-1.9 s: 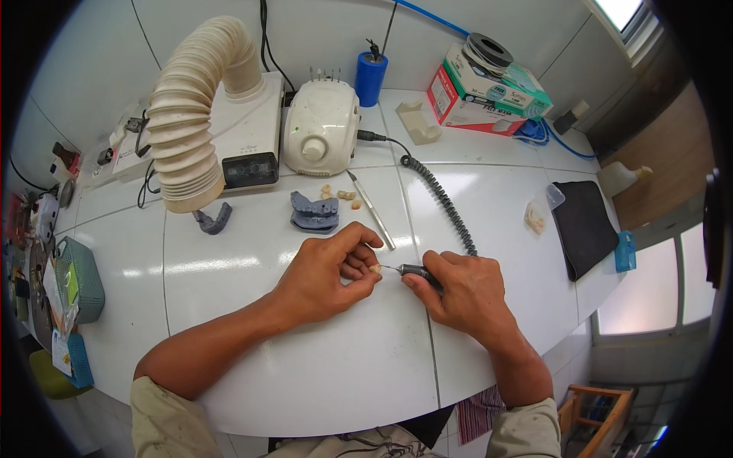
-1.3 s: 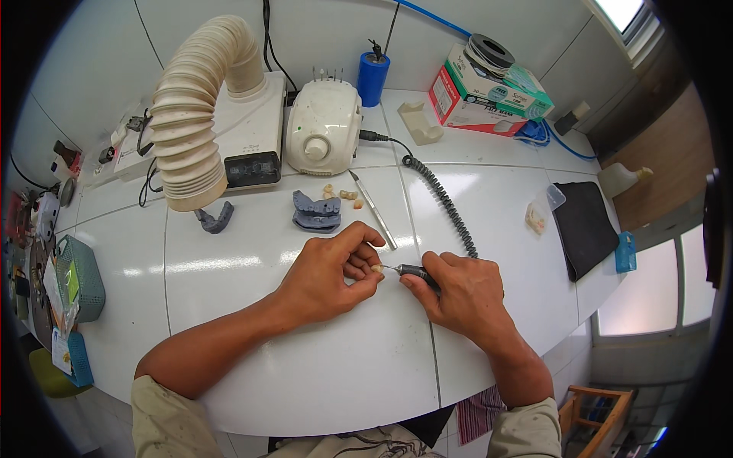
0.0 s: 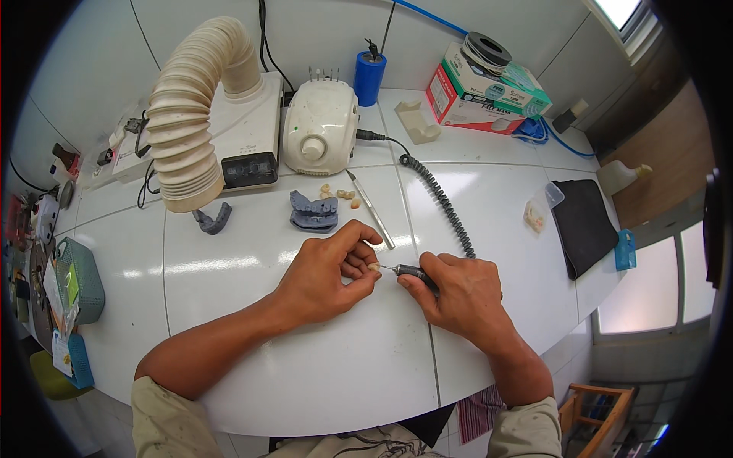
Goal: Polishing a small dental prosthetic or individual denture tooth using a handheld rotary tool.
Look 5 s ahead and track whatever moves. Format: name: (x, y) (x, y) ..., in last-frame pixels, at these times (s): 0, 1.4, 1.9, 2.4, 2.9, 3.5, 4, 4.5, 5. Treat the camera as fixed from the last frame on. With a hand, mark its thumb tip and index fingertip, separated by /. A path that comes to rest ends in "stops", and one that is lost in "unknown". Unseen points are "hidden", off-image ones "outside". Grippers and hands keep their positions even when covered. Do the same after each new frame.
small ivory dental prosthetic: (373, 267) (373, 266) (373, 266) (372, 267) hidden hidden hidden (370, 252) (373, 258)
left hand: (376, 277)/(375, 245) (381, 274)/(368, 263) unknown
right hand: (402, 279)/(432, 279) (403, 278)/(433, 281) (402, 279)/(432, 281) (402, 279)/(432, 280) (408, 272)/(437, 279) (414, 266)/(441, 277) (413, 266)/(441, 276) (413, 270)/(439, 278) (408, 276)/(436, 280)

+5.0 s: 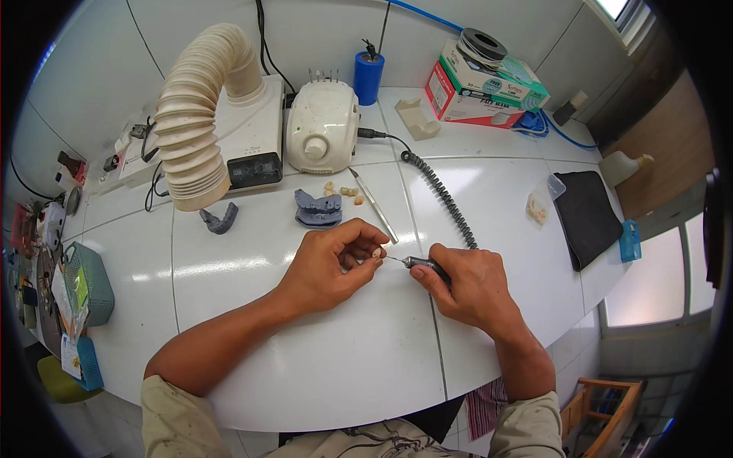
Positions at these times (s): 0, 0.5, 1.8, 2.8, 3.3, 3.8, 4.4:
left hand: (377, 261)/(385, 246) (381, 266)/(378, 255) (383, 270)/(375, 258) stops

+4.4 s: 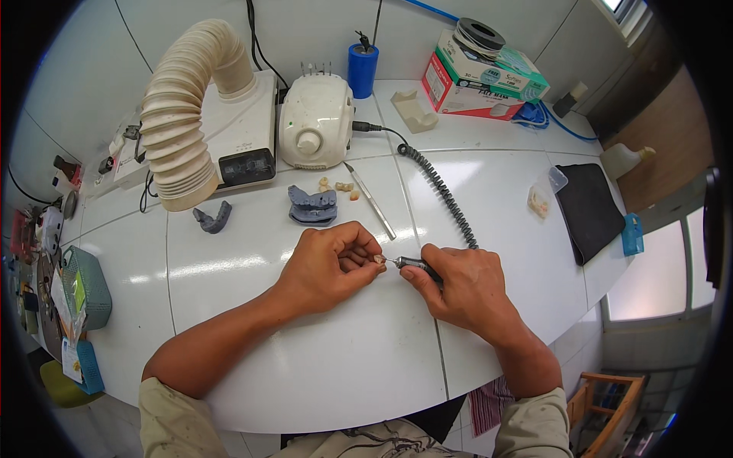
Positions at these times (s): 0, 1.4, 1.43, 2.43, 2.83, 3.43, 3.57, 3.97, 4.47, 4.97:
right hand: (403, 270)/(434, 275) (410, 271)/(442, 275) (411, 270)/(443, 274) (410, 261)/(440, 257) (410, 260)/(441, 258) (409, 261)/(439, 259) stops

